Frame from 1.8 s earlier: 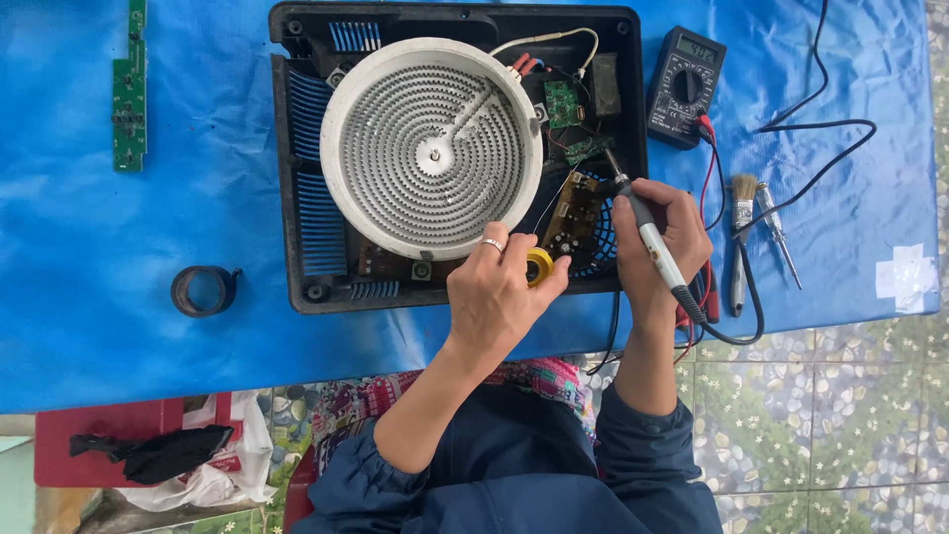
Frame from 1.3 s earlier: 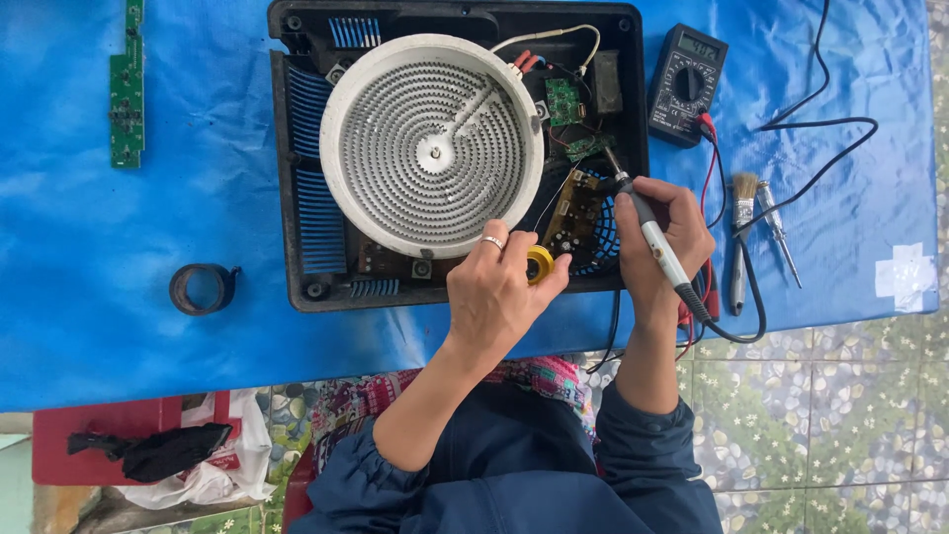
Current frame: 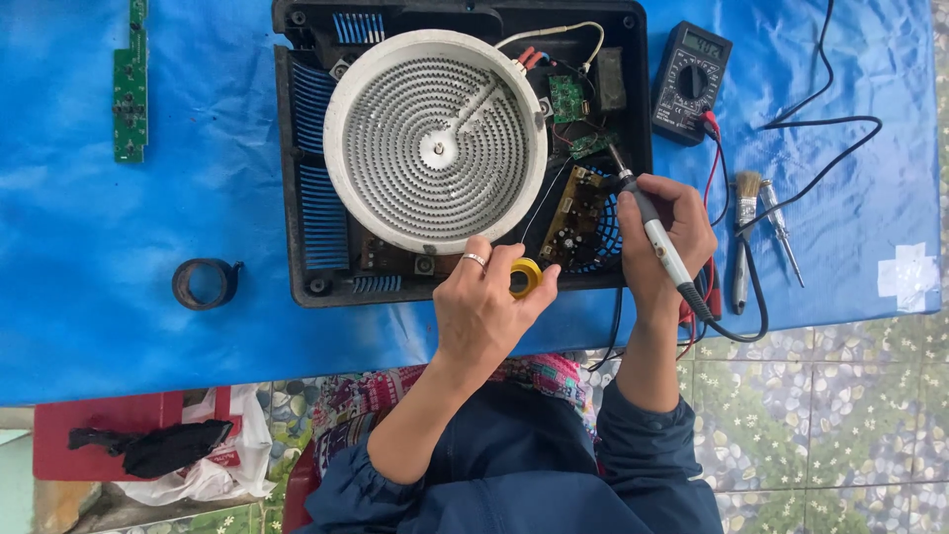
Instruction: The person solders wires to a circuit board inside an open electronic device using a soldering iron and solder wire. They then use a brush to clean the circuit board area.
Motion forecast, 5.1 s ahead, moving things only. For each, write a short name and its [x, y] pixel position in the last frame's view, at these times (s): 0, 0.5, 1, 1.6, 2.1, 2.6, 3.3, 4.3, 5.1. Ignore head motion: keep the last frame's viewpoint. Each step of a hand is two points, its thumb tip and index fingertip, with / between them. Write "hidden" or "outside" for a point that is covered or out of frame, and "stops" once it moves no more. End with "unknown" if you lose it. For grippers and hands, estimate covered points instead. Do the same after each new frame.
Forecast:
left hand: [554, 268]/[516, 251] [553, 273]/[517, 256] [552, 274]/[516, 257] [550, 275]/[515, 258] [546, 276]/[510, 261] [544, 279]/[515, 271] stops
right hand: [631, 191]/[643, 181] [616, 195]/[627, 185] [620, 196]/[634, 187] [613, 196]/[623, 186] [616, 196]/[623, 187] [616, 197]/[623, 186] [616, 199]/[627, 190] stops

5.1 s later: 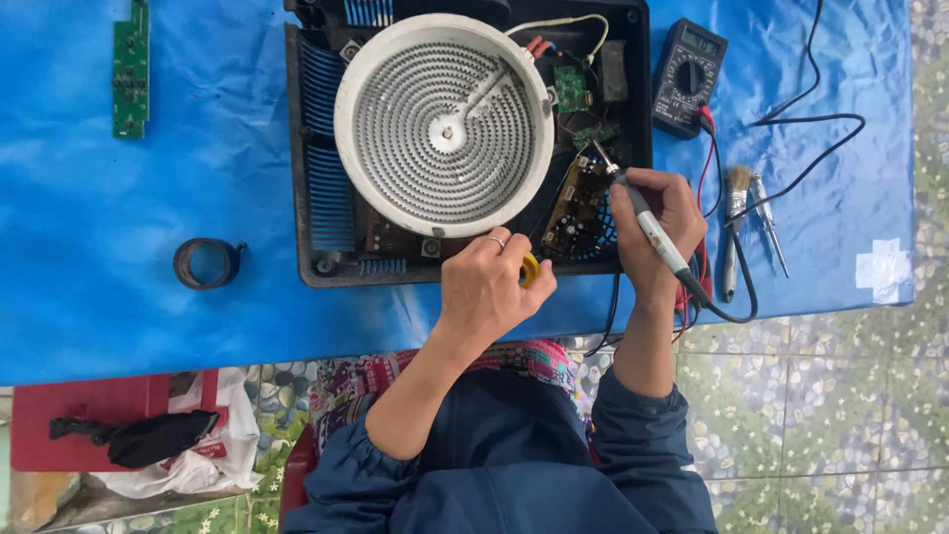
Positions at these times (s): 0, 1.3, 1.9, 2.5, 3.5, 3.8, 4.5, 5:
white and grey soldering iron: [652, 228] [654, 231] [652, 230] [658, 232] [668, 228] stops
yellow spool of solder wire: [526, 268] [526, 271] [529, 270] [529, 270] [535, 258] [531, 270] [496, 289] [487, 291]
left hand: [543, 266]/[521, 258] [542, 269]/[521, 258] [543, 266]/[523, 256] [543, 264]/[527, 251] [552, 253]/[536, 237] [552, 262]/[535, 246] [517, 280]/[502, 268] [513, 277]/[497, 262]
right hand: [618, 183]/[633, 176] [622, 183]/[633, 179] [620, 183]/[631, 178] [623, 182]/[636, 181] [641, 177]/[655, 175] stops

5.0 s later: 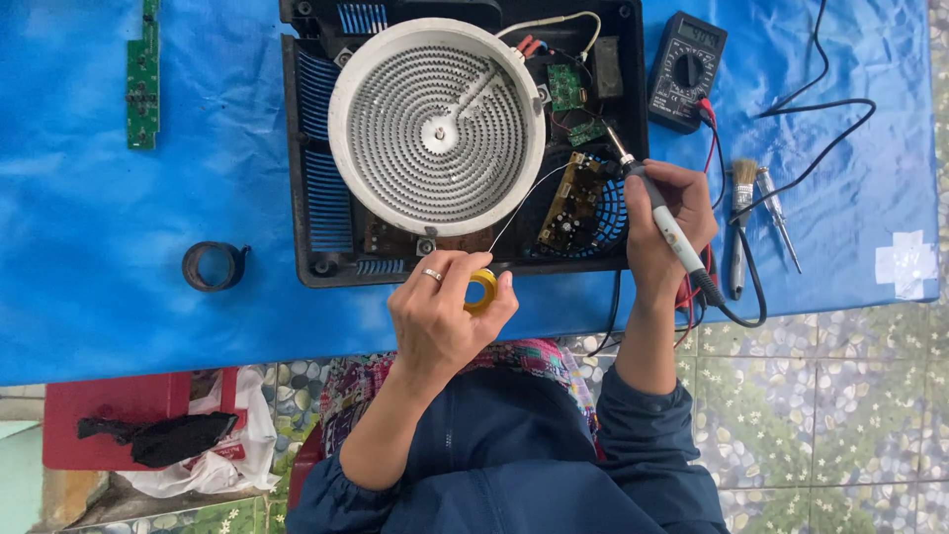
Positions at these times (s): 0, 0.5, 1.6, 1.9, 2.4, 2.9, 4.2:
white and grey soldering iron: [667, 223] [664, 227] [711, 196] [706, 195] [718, 202] [707, 201] [669, 235]
yellow spool of solder wire: [477, 289] [496, 281] [500, 279] [500, 279] [501, 279] [501, 279] [518, 259]
left hand: [503, 275]/[487, 260] [518, 270]/[501, 257] [521, 271]/[504, 257] [521, 271]/[504, 257] [523, 272]/[504, 258] [524, 273]/[507, 260] [537, 249]/[517, 238]
right hand: [634, 173]/[649, 172] [628, 176]/[644, 175] [656, 166]/[660, 166] [654, 166]/[657, 168] [664, 165]/[669, 167] [656, 168]/[661, 170] [640, 180]/[650, 184]

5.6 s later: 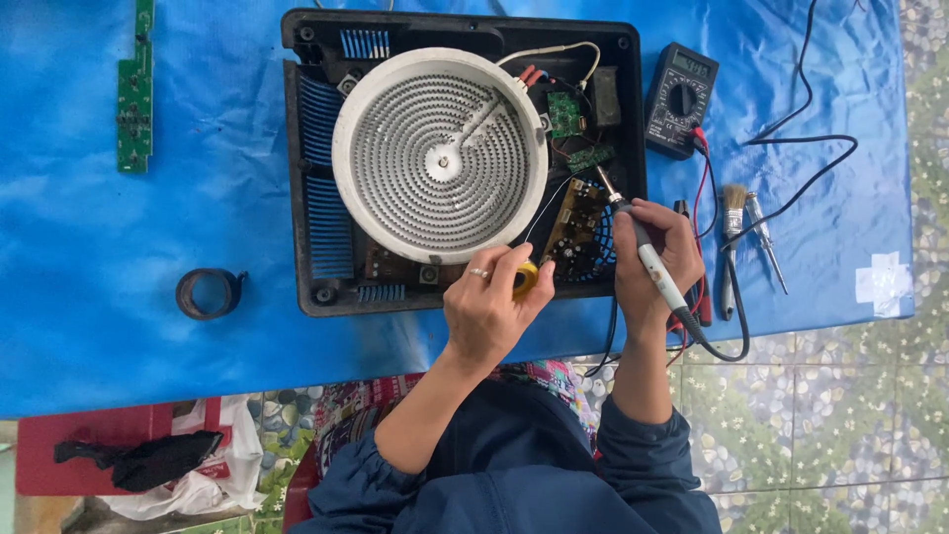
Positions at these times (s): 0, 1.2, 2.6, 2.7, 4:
right hand: [624, 208]/[636, 209] [610, 209]/[633, 206] stops

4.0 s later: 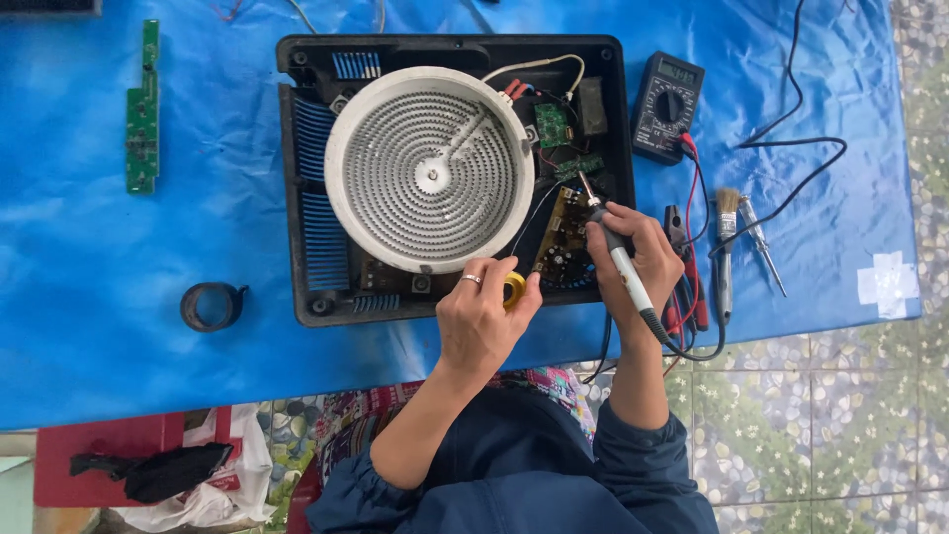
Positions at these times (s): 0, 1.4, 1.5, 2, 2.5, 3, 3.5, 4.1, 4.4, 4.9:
white and grey soldering iron: [623, 263] [627, 264] [627, 264] [629, 263] [644, 207] [622, 218] [622, 220] [615, 225] [615, 225] [625, 224]
yellow spool of solder wire: [510, 289] [525, 271] [528, 271] stops
left hand: [532, 274]/[514, 264] [555, 260]/[521, 249] [562, 264]/[523, 247] [560, 274]/[530, 258] [559, 265]/[531, 252] stops
right hand: [594, 218]/[606, 221] [594, 220]/[613, 219] [593, 220]/[611, 219] [596, 221]/[614, 218] [595, 166]/[609, 166] [587, 178]/[597, 175] [588, 180]/[599, 177] [578, 186]/[589, 185] [579, 187]/[590, 185] [595, 178]/[605, 179]

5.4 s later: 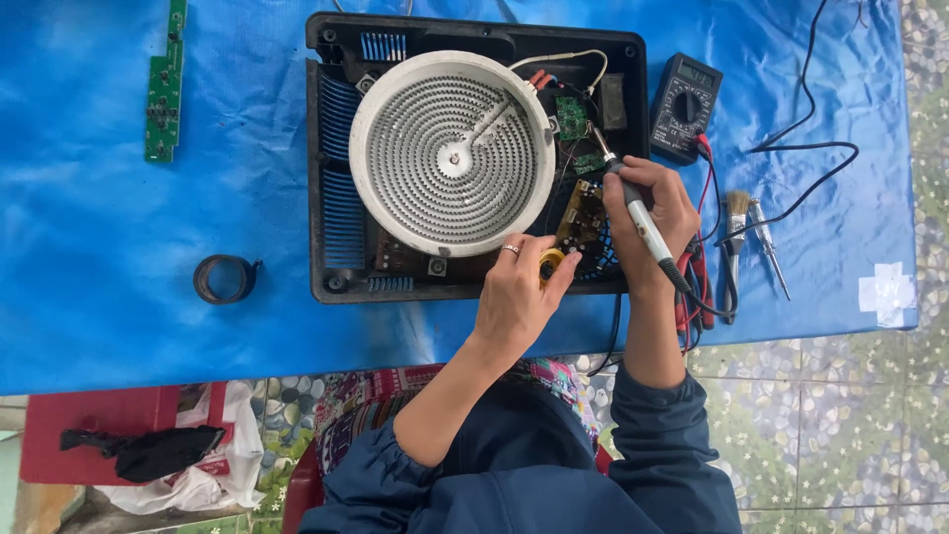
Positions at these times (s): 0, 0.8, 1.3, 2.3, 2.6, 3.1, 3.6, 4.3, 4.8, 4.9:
white and grey soldering iron: [641, 217] [641, 217] [637, 215] [644, 213] [650, 215] [667, 220] [799, 281] [643, 176] [662, 167] [653, 110]
yellow spool of solder wire: [552, 264] [551, 264] [550, 263] [555, 263] [554, 264] [454, 372] [301, 372] [274, 237] [186, 224] [239, 243]
open black cooker with round white heating element: [479, 160] [479, 160] [479, 160] [479, 160] [479, 160] [479, 160] [479, 160] [476, 156] [443, 162] [443, 164]
left hand: [575, 257]/[550, 243] [573, 256]/[549, 243] [576, 257]/[549, 243] [580, 256]/[554, 241] [581, 257]/[556, 239] [490, 358]/[481, 336] [320, 349]/[319, 350] [258, 204]/[254, 206] [152, 191]/[160, 200] [214, 213]/[227, 222]
right hand: [613, 170]/[626, 170] [609, 171]/[623, 173] [606, 172]/[618, 173] [614, 169]/[624, 169] [617, 169]/[630, 168] [640, 169]/[656, 176] [816, 229]/[776, 255] [624, 191]/[641, 183] [645, 184]/[661, 176] [629, 110]/[637, 105]

